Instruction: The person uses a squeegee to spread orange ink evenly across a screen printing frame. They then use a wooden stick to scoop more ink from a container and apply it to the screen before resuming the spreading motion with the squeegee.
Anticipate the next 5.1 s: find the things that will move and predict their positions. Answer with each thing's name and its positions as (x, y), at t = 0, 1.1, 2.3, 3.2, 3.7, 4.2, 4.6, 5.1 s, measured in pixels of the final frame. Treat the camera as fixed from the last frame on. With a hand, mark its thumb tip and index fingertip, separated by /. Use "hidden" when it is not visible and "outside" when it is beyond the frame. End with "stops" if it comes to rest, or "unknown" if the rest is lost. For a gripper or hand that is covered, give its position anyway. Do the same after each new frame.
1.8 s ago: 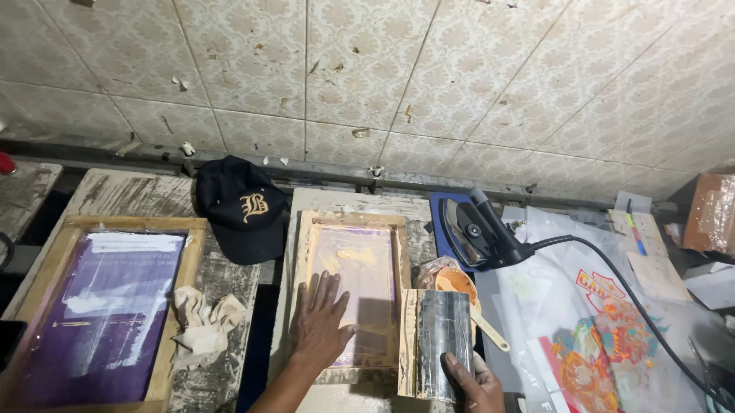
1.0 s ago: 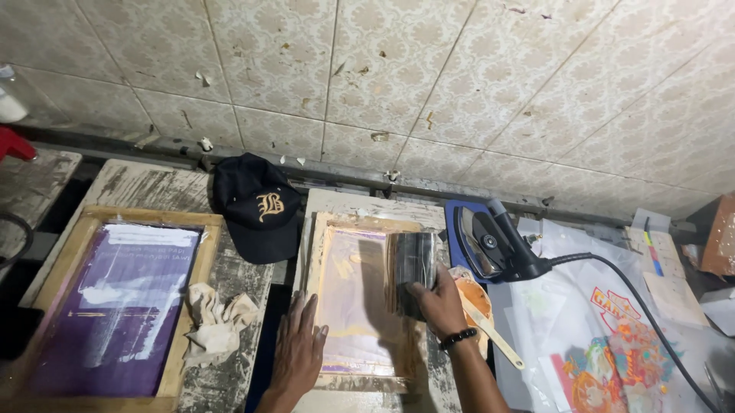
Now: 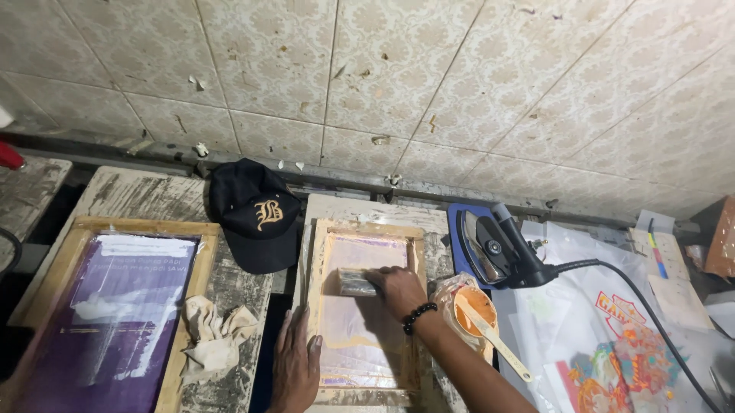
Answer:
metal-handled squeegee: (365, 283) (362, 297) (369, 296) (354, 282) (361, 293) (366, 254) (364, 287) (372, 276)
right hand: (378, 284)/(365, 273) (373, 294)/(368, 293) (382, 294)/(371, 287) (365, 286)/(358, 276) (366, 308)/(362, 286) (378, 257)/(369, 249) (383, 288)/(370, 277) (392, 279)/(376, 269)

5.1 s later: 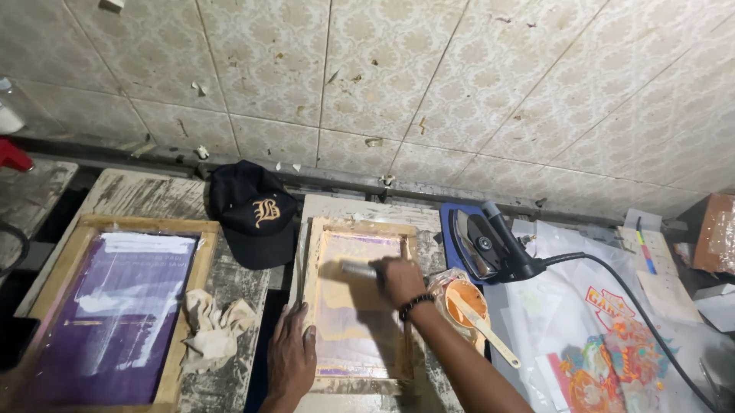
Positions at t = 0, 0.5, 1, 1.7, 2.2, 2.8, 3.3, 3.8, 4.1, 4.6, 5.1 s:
metal-handled squeegee: (365, 271) (355, 315) (362, 317) (356, 281) (363, 268) (362, 287) (362, 278) (359, 310) (357, 293) (362, 261) (361, 271)
right hand: (385, 274)/(370, 264) (366, 314)/(364, 312) (373, 318)/(367, 310) (373, 280)/(359, 275) (381, 269)/(371, 262) (378, 288)/(367, 277) (384, 277)/(369, 270) (370, 312)/(369, 310) (366, 301)/(360, 284) (376, 260)/(368, 257) (370, 279)/(363, 265)

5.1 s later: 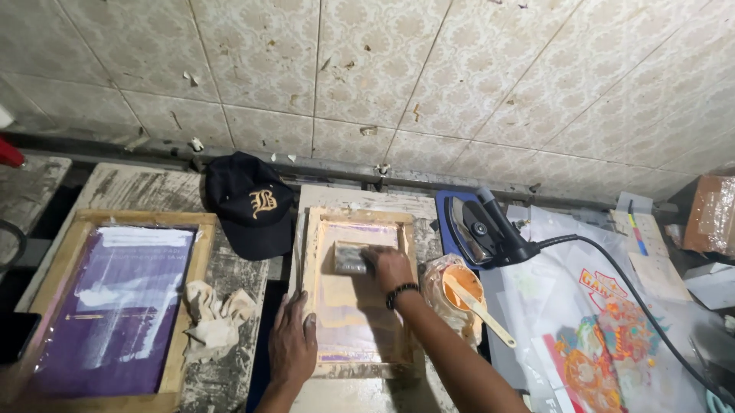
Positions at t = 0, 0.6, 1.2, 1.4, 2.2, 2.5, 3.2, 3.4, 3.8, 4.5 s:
metal-handled squeegee: (359, 258) (360, 250) (357, 282) (361, 284) (358, 258) (359, 293) (359, 289) (359, 270) (361, 247) (359, 256)
right hand: (368, 266)/(361, 253) (370, 246)/(366, 242) (375, 289)/(361, 278) (376, 281)/(367, 276) (366, 269)/(361, 251) (379, 289)/(368, 286) (372, 289)/(366, 288) (371, 283)/(361, 260) (379, 248)/(371, 248) (367, 257)/(362, 249)

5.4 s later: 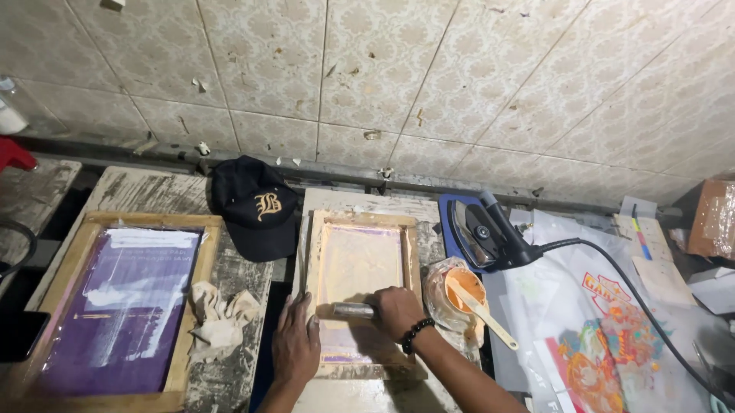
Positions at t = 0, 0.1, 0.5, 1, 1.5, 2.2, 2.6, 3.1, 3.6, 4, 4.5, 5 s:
metal-handled squeegee: (359, 311) (365, 282) (362, 305) (346, 251) (361, 286) (362, 235) (362, 314) (362, 301) (350, 260) (362, 268) (365, 254) (360, 311)
right hand: (371, 308)/(373, 312) (383, 285)/(374, 284) (371, 301)/(365, 298) (362, 247)/(361, 253) (380, 281)/(366, 277) (379, 234)/(374, 237) (373, 310)/(371, 308) (375, 304)/(365, 292) (363, 258)/(363, 261) (381, 264)/(368, 264) (386, 255)/(378, 257) (373, 308)/(372, 307)

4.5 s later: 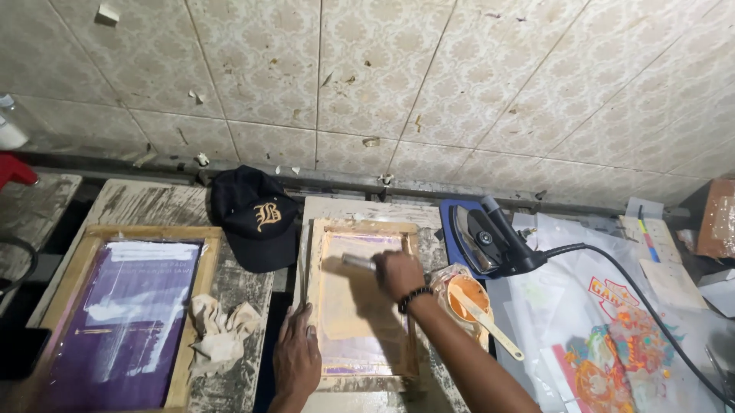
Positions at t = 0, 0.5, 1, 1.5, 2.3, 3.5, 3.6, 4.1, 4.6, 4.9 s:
metal-handled squeegee: (365, 264) (361, 322) (359, 304) (365, 258) (366, 316) (359, 300) (361, 321) (366, 259) (365, 266) (367, 316)
right hand: (386, 265)/(379, 267) (374, 318)/(373, 318) (367, 310)/(362, 302) (376, 256)/(377, 260) (388, 311)/(371, 306) (369, 315)/(363, 292) (379, 318)/(363, 313) (376, 255)/(379, 261) (373, 265)/(369, 265) (384, 309)/(374, 311)

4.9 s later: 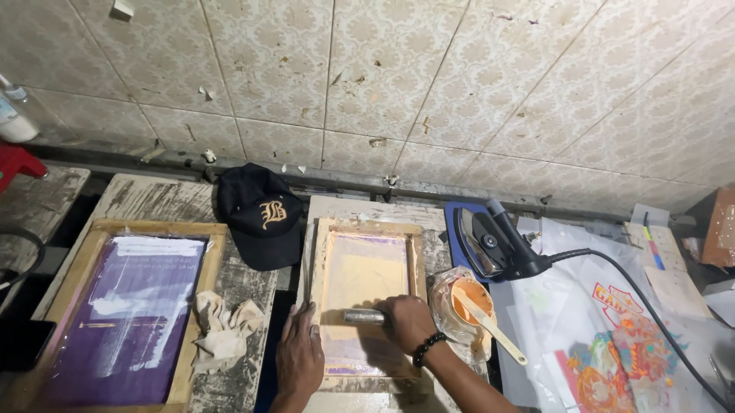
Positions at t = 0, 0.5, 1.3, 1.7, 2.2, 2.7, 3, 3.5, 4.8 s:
metal-handled squeegee: (370, 317) (367, 276) (369, 292) (364, 245) (363, 319) (362, 294) (371, 277) (364, 318) (370, 272)
right hand: (386, 310)/(377, 312) (379, 276)/(379, 277) (391, 290)/(380, 290) (375, 235)/(370, 245) (374, 315)/(365, 307) (370, 310)/(366, 289) (389, 280)/(384, 279) (381, 317)/(374, 312) (380, 283)/(376, 254)

